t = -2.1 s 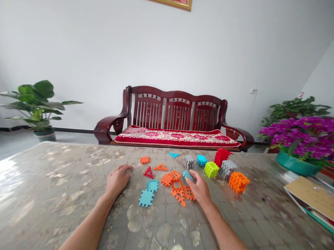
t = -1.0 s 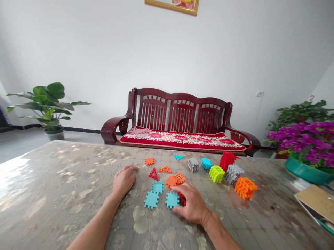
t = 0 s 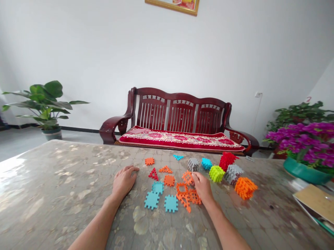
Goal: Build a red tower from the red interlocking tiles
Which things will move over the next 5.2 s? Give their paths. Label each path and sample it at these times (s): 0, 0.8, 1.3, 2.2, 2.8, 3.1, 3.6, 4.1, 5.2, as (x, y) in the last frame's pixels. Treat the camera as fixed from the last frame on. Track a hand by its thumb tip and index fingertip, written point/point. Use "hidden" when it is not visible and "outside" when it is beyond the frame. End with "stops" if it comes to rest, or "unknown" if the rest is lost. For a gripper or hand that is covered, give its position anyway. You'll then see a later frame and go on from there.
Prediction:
orange lattice square tile: (188, 177) (192, 180) (192, 180) (192, 180) (192, 180) (192, 180) (192, 181) hidden (245, 184)
orange open-frame square tile: (182, 188) (182, 188) (183, 188) (181, 189) (185, 179) (184, 184) (184, 184) (184, 183) (194, 182)
right hand: (193, 174)/(189, 175) (190, 196)/(186, 184) (186, 195)/(181, 186) (186, 196)/(183, 181) (189, 184)/(189, 173) (203, 178)/(200, 171) (193, 185)/(190, 176) (187, 189)/(183, 178) (246, 187)/(255, 178)

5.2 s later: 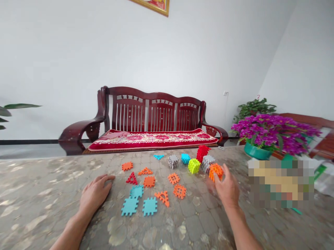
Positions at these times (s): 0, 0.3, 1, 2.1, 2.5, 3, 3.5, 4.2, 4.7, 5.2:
orange lattice square tile: (180, 191) (180, 191) (180, 191) (180, 191) (180, 191) (177, 191) (177, 187) (183, 191) (181, 201) (180, 194)
right hand: (217, 173)/(223, 164) (222, 174)/(229, 165) (177, 180)/(182, 167) (176, 184)/(179, 172) (184, 203)/(180, 188) (183, 197)/(180, 194) (181, 183)/(182, 189) (184, 199)/(183, 181) (191, 189)/(186, 175) (183, 201)/(179, 189)

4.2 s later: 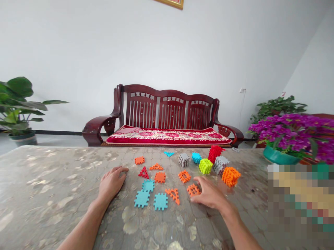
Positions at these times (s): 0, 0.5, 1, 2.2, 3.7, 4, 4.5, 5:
solid orange square tile: (160, 177) (160, 177) (160, 177) (160, 177) (160, 177) (160, 177) (165, 177) (193, 171)
orange open-frame square tile: (184, 176) (184, 176) (184, 176) (184, 176) (190, 176) (194, 175) stops
orange lattice square tile: (193, 190) (191, 199) (190, 193) (185, 174) (190, 174) (194, 173) stops
right hand: (195, 198)/(193, 180) (201, 189)/(197, 174) (194, 200)/(189, 188) (187, 177)/(188, 166) (188, 179)/(188, 169) (171, 182)/(168, 172) (165, 182)/(163, 171) (190, 172)/(196, 163)

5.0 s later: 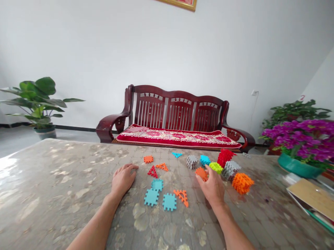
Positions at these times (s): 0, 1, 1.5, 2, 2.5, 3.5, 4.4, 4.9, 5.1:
solid orange square tile: (201, 174) (178, 178) (178, 177) (179, 177) (188, 170) (177, 174) (183, 174) stops
solid orange square tile: (148, 159) (148, 159) (148, 159) (149, 159) (173, 167) (176, 172) (183, 172) stops
orange triangle tile: (162, 167) (162, 167) (162, 167) (162, 167) (162, 167) (162, 167) (161, 166) (162, 175) (166, 178)
left hand: (133, 172)/(137, 168) (133, 173)/(137, 166) (138, 167)/(140, 161) (147, 163)/(146, 158) (174, 172)/(169, 165) (122, 174)/(123, 169) (123, 175)/(126, 170) stops
right hand: (199, 174)/(205, 166) (182, 182)/(181, 169) (180, 182)/(178, 172) (180, 182)/(180, 170) (186, 175)/(191, 164) (176, 176)/(181, 163) (165, 169)/(164, 168) (168, 174)/(166, 176) (174, 177)/(171, 179)

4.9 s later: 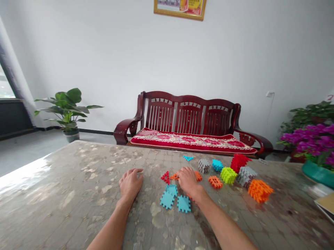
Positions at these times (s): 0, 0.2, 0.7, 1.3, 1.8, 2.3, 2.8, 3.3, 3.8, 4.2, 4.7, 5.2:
red triangle tile: (165, 178) (165, 178) (165, 178) (165, 178) (165, 178) (165, 178) (165, 178) (165, 178) (165, 178) (165, 178) (172, 177) (178, 180)
orange triangle tile: (174, 177) (179, 180) (182, 182) (182, 182) (182, 182) (182, 182) (180, 184) (209, 173) (213, 178) (215, 180) stops
orange triangle tile: (194, 200) (194, 200) (194, 197) (200, 187) (213, 181) stops
right hand: (181, 176)/(178, 178) (186, 180)/(183, 182) (198, 201)/(193, 194) (208, 192)/(200, 186) (220, 184)/(213, 175) (196, 180)/(189, 175) (185, 188)/(180, 182) (212, 177)/(212, 165) (218, 179)/(216, 167) (181, 190)/(176, 179) (177, 192)/(171, 185) (182, 185)/(176, 184)

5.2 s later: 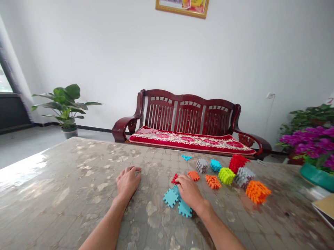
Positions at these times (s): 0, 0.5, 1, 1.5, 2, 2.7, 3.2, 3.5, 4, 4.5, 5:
red triangle tile: (175, 179) (180, 183) (183, 181) (187, 182) (192, 176) (186, 183) (189, 172) (220, 155) (242, 155) stops
right hand: (179, 184)/(173, 183) (185, 189)/(181, 184) (188, 187)/(182, 182) (193, 187)/(186, 182) (195, 180)/(191, 176) (194, 188)/(191, 183) (196, 178)/(193, 175) (226, 161)/(223, 159) (248, 158)/(248, 156) (247, 159)/(246, 157) (247, 158)/(245, 156)

